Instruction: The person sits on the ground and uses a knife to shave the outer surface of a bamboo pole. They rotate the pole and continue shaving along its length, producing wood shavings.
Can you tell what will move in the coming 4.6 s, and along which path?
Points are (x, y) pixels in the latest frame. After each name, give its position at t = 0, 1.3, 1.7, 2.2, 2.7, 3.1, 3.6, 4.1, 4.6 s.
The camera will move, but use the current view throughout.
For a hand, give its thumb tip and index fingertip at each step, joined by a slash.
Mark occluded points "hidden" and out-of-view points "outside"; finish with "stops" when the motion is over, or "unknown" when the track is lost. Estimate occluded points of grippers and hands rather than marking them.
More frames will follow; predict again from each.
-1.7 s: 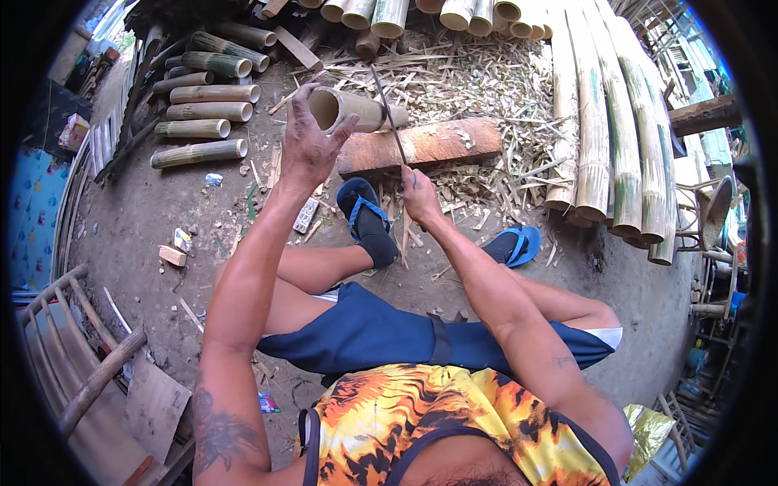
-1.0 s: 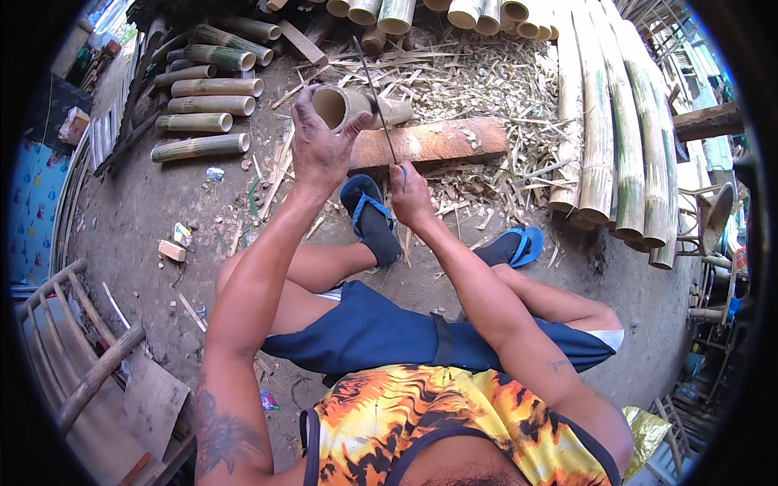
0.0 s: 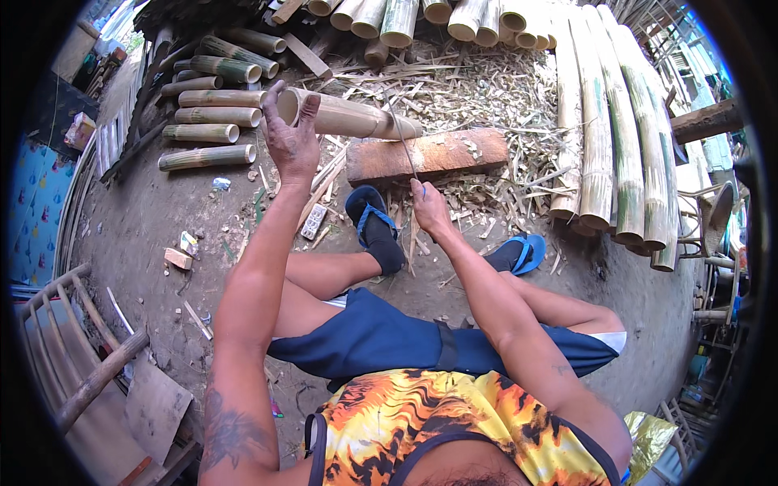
bamboo pole section: (348, 117) (364, 124) (360, 123) (349, 116) (372, 123) (372, 123) (365, 121) (377, 119) (373, 120)
long knife with blue handle: (405, 148) (400, 131) (403, 142) (427, 161) (417, 145) (402, 137) (417, 147) (376, 123) (367, 130)
left hand: (327, 100)/(280, 87) (355, 125)/(327, 93) (352, 117)/(315, 96) (330, 99)/(293, 87) (356, 127)/(332, 94) (358, 121)/(328, 96) (344, 112)/(317, 91) (355, 122)/(335, 88) (349, 118)/(324, 93)
right hand: (414, 180)/(421, 197) (416, 166)/(418, 184) (412, 172)/(416, 196) (430, 183)/(433, 208) (427, 172)/(423, 197) (412, 176)/(417, 201) (419, 169)/(418, 195) (407, 184)/(410, 202) (395, 181)/(403, 194)

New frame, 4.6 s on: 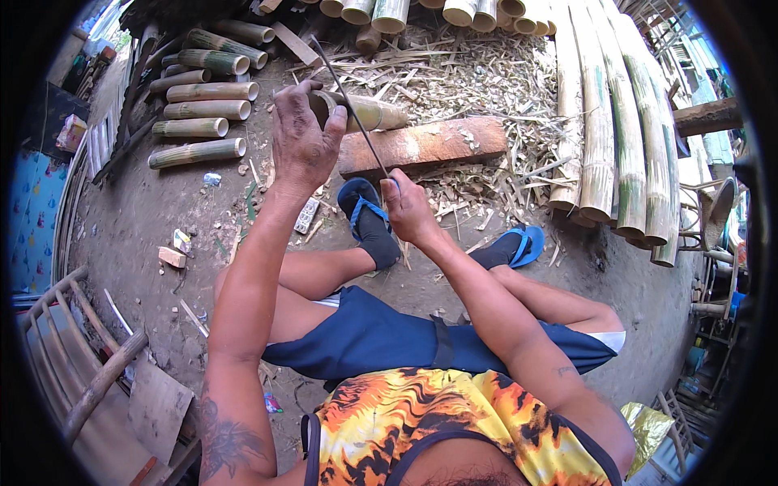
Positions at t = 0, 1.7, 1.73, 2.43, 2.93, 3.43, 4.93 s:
bamboo pole section: (362, 113) (351, 118) (351, 117) (331, 116) (312, 119) (335, 100) (321, 95)
long knife with blue handle: (357, 122) (409, 146) (407, 143) (391, 143) (341, 131) (429, 163) (434, 113)
left hand: (336, 112)/(309, 86) (334, 107)/(305, 89) (332, 106)/(304, 90) (297, 101)/(270, 100) (257, 104)/(243, 117) (350, 110)/(305, 86) (353, 98)/(310, 88)
right hand: (387, 174)/(396, 187) (406, 163)/(405, 190) (414, 159)/(411, 190) (394, 154)/(393, 179) (354, 166)/(364, 178) (424, 193)/(435, 198) (440, 161)/(446, 151)

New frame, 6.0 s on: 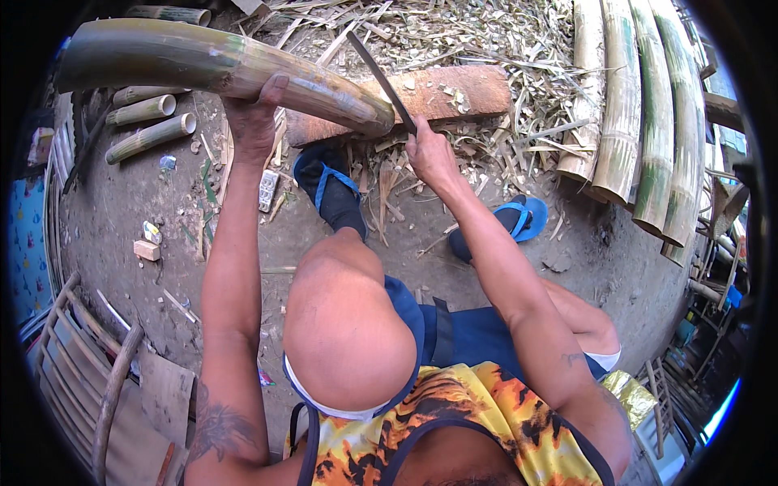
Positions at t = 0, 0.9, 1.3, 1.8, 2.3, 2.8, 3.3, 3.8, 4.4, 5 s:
bamboo pole section: (237, 66) (238, 73) (238, 71) (238, 71) (237, 70) (233, 82) stops
long knife with blue handle: (390, 92) (403, 84) (390, 81) (399, 86) (397, 86) (410, 109) (419, 59) (407, 67) (398, 64) (400, 96)
left hand: (284, 78)/(252, 61) (286, 81)/(248, 61) (294, 82)/(257, 65) (291, 85)/(256, 66) (288, 90)/(263, 67) (274, 90)/(236, 72) (291, 74)/(241, 65) (285, 79)/(233, 73) (292, 85)/(259, 67) (281, 94)/(259, 70)
right hand: (411, 135)/(418, 125) (419, 142)/(428, 134) (409, 130)/(414, 123) (412, 126)/(419, 119) (417, 133)/(425, 122) (425, 150)/(431, 144) (425, 124)/(434, 112) (416, 119)/(425, 114) (416, 117)/(423, 111) (421, 136)/(428, 126)

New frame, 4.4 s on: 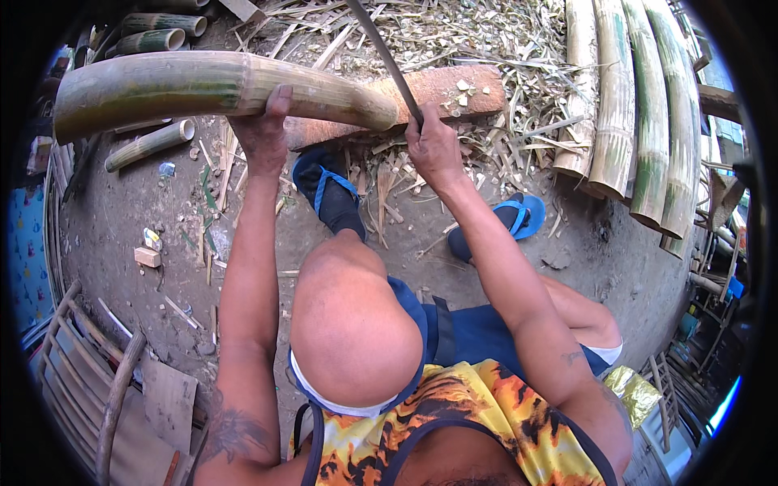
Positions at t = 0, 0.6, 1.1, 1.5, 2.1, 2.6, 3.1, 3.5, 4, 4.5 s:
long knife with blue handle: (393, 67) (395, 99) (403, 62) (387, 71) (396, 61) (394, 67) (397, 87) (391, 95) (384, 85) (394, 81)
left hand: (289, 90)/(257, 73) (279, 98)/(256, 76) (278, 86)/(237, 75) (291, 82)/(246, 67) (285, 96)/(257, 73) (279, 101)/(250, 78) (281, 91)/(232, 76) (285, 90)/(228, 82) (294, 92)/(234, 85) (296, 93)/(245, 79)
right hand: (411, 119)/(418, 112) (417, 137)/(423, 128) (416, 126)/(426, 115) (406, 117)/(413, 111) (406, 115)/(415, 107) (409, 120)/(416, 111) (415, 142)/(424, 133) (408, 133)/(414, 127) (402, 126)/(408, 117) (411, 125)/(418, 117)

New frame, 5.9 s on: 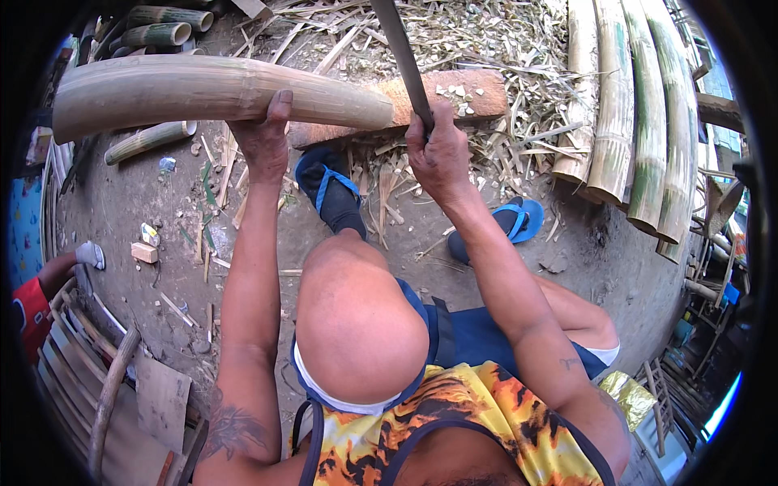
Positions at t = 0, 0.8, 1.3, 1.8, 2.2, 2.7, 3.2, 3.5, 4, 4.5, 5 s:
bamboo pole section: (237, 89) (240, 85) (236, 100) (209, 84) (185, 91) (168, 110) (187, 103) (197, 98) (199, 94) (202, 93) (210, 88)
long knife with blue handle: (408, 67) (398, 80) (392, 108) (404, 129) (384, 95) (333, 74) (360, 98) (402, 119) (353, 100) (356, 97) (354, 89)
left hand: (288, 93)/(243, 78) (296, 103)/(267, 76) (297, 115)/(270, 92) (252, 100)/(219, 77) (242, 109)/(209, 85) (220, 115)/(177, 100) (227, 122)/(179, 93) (230, 84)/(170, 99) (220, 68)/(160, 100) (233, 66)/(157, 103) (239, 64)/(159, 99)
right hand: (414, 124)/(424, 116) (416, 127)/(423, 120) (407, 151)/(414, 145) (412, 163)/(422, 157) (390, 144)/(401, 114) (375, 131)/(356, 80) (402, 132)/(395, 107) (415, 169)/(428, 148) (375, 146)/(385, 138) (375, 144)/(386, 136) (375, 134)/(386, 128)

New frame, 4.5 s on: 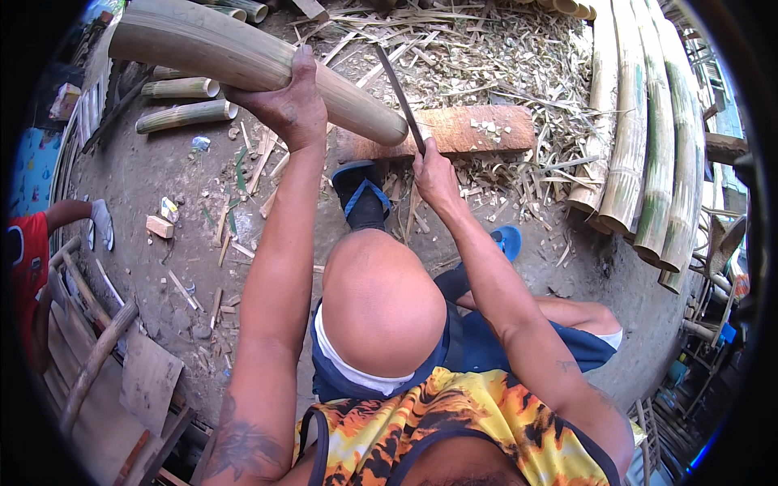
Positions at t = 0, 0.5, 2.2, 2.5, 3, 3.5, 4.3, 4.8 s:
bamboo pole section: (277, 69) (288, 66) (269, 91) (270, 90) (269, 98) (290, 89) (286, 90) (298, 75)
long knife with blue handle: (405, 107) (405, 99) (401, 109) (414, 88) (428, 141) (437, 90) (434, 134) (440, 88)
left hand: (314, 52)/(229, 67) (321, 51)/(234, 64) (295, 91)/(235, 82) (296, 95)/(245, 78) (293, 98)/(244, 87) (315, 89)/(253, 75) (311, 97)/(258, 75) (332, 69)/(264, 67)
right hand: (417, 153)/(427, 147) (419, 143)/(428, 139) (423, 155)/(431, 150) (428, 152)/(436, 148) (438, 179)/(446, 175) (442, 158)/(451, 149) (445, 173)/(453, 167) (446, 148)/(455, 142)

